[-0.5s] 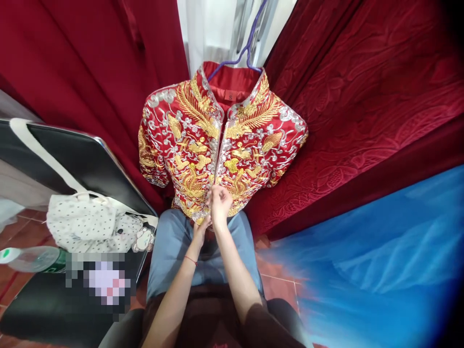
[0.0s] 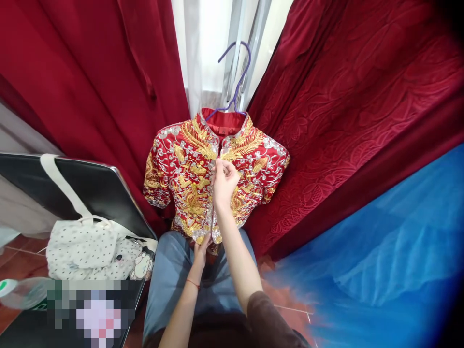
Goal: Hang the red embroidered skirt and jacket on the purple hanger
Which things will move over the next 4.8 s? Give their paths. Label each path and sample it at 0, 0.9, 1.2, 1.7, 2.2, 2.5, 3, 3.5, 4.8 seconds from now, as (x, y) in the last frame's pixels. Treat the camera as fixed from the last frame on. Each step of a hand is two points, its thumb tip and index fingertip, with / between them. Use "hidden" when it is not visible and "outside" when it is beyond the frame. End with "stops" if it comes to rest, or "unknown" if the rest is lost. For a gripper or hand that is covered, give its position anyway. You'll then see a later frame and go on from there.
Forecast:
right hand: (220, 156)/(216, 164) (217, 148)/(221, 167) (239, 144)/(242, 154) (224, 143)/(248, 116) (225, 145)/(250, 119) (257, 159)/(271, 143) (266, 176)/(284, 160) (261, 183)/(281, 177) (280, 215)/(283, 215)

